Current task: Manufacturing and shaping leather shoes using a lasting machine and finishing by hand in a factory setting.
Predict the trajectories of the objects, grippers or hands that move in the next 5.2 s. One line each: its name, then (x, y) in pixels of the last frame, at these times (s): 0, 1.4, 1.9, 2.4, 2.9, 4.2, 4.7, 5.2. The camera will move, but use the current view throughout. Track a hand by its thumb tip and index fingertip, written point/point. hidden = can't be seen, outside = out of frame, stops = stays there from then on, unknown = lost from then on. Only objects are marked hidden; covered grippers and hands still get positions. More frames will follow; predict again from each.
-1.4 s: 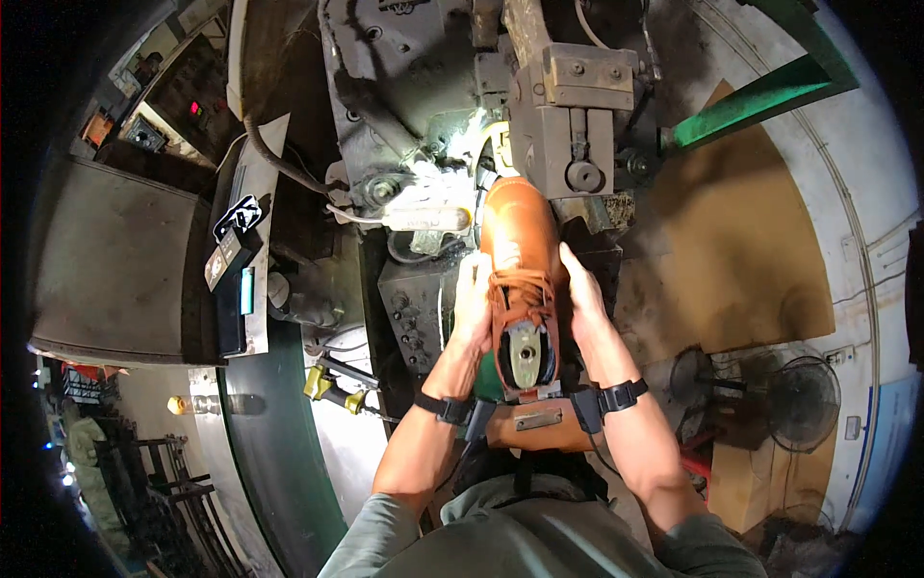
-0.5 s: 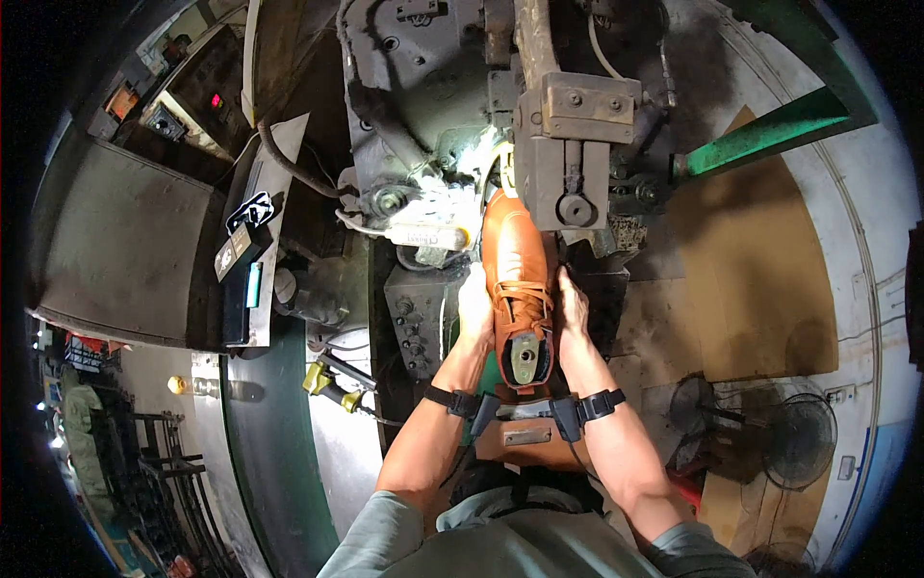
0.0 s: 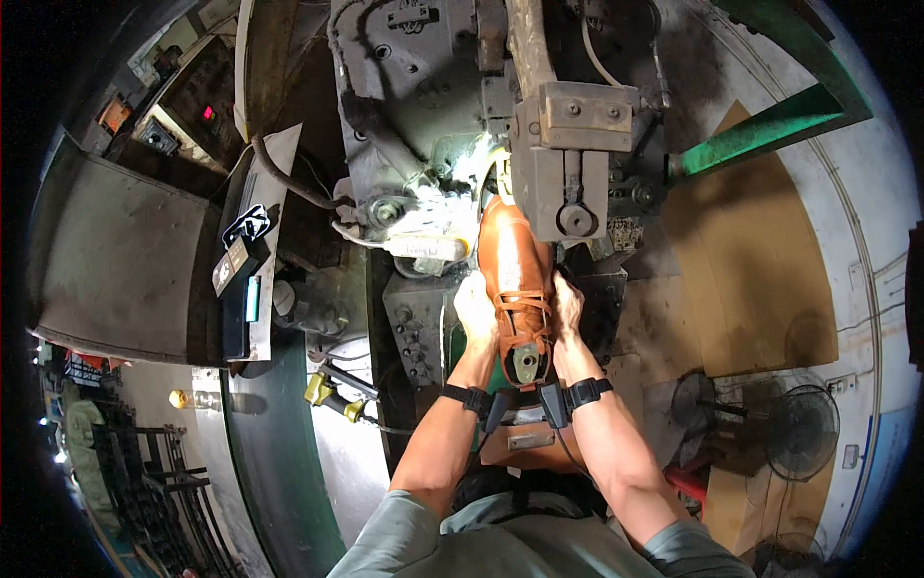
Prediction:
brown leather shoe on a last: (517, 292) (527, 295) (527, 311) (527, 311) (527, 311) (540, 313) (551, 321) (547, 314)
left hand: (482, 276)/(489, 285) (492, 302)/(512, 302) (435, 352)/(406, 335) (440, 357)/(409, 337) (430, 347)/(395, 327) (498, 388)/(490, 356) (508, 392)/(501, 363) (507, 391)/(501, 363)
right hand: (567, 282)/(550, 284) (568, 287)/(547, 287) (610, 307)/(641, 302) (603, 299)/(618, 293) (618, 312)/(638, 304) (547, 347)/(577, 307) (517, 356)/(563, 323) (520, 356)/(565, 314)

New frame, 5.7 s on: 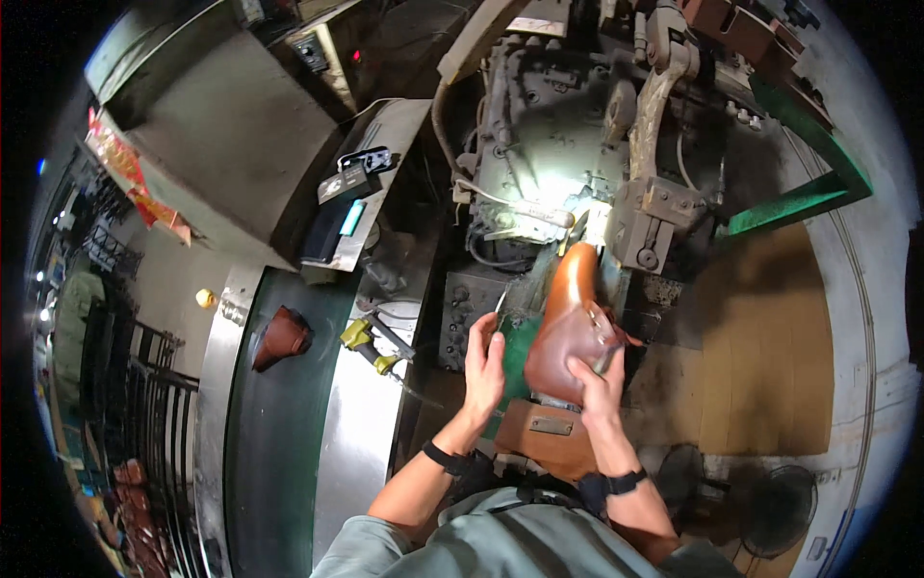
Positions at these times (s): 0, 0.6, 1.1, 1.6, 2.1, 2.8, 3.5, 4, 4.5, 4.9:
brown leather shoe on a last: (575, 329) (489, 444) (417, 469) (333, 488) (277, 497) (259, 485) (261, 494) (280, 534) stops
yellow pneumatic staple gun: (368, 347) (368, 347) (368, 347) (368, 347) (342, 364) (275, 468) (381, 344) (372, 356) stops
brown leather shoe upper: (280, 337) (280, 337) (280, 337) (280, 337) (280, 337) (280, 337) (280, 337) (280, 337) (275, 388) (356, 363)
pale green shoe last: hidden (308, 280) (308, 280) (308, 280) (308, 280) (308, 280) (308, 280) (303, 288) (314, 325) hidden
left hand: (498, 336)/(497, 318) (481, 433)/(482, 406) (405, 460)/(404, 436) (328, 471)/(324, 458) (286, 483)/(275, 478) (286, 471)/(265, 462) (267, 474)/(261, 471) (309, 404)/(269, 385) (266, 395)/(252, 389) (274, 436)/(286, 421)
right hand: (574, 361)/(604, 331) (525, 408)/(484, 385) (407, 459)/(391, 428) (366, 406)/(354, 366) (351, 366)/(359, 359) (299, 482)/(293, 466) (403, 361)/(396, 328) (305, 303)/(286, 277) (293, 326)/(263, 319) (348, 310)/(350, 283)

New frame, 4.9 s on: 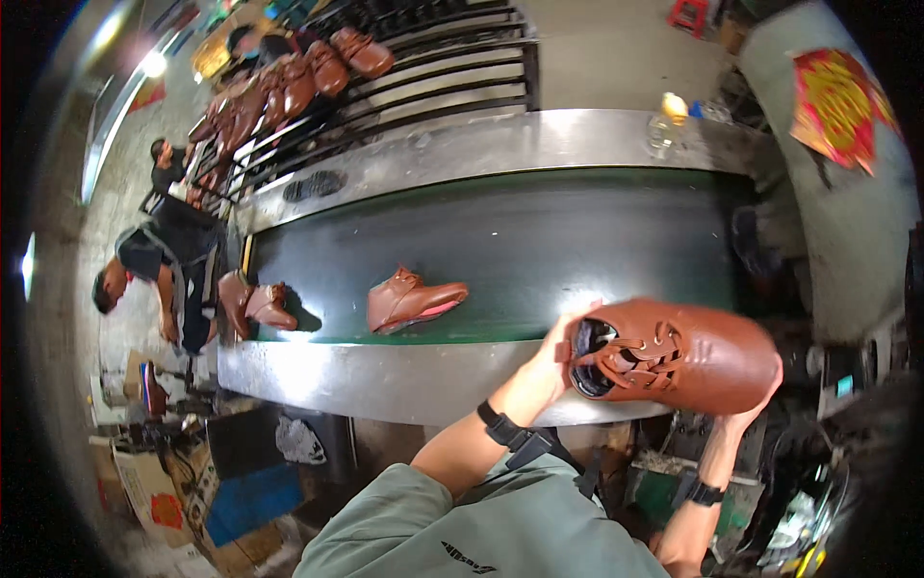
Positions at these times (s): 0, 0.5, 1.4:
brown leather shoe upper: (676, 354) (686, 541) (674, 560)
left hand: (586, 307)/(607, 310) (690, 497)/(697, 504) (676, 524)/(669, 535)
right hand: (751, 364)/(772, 352) outside/(731, 561) outside

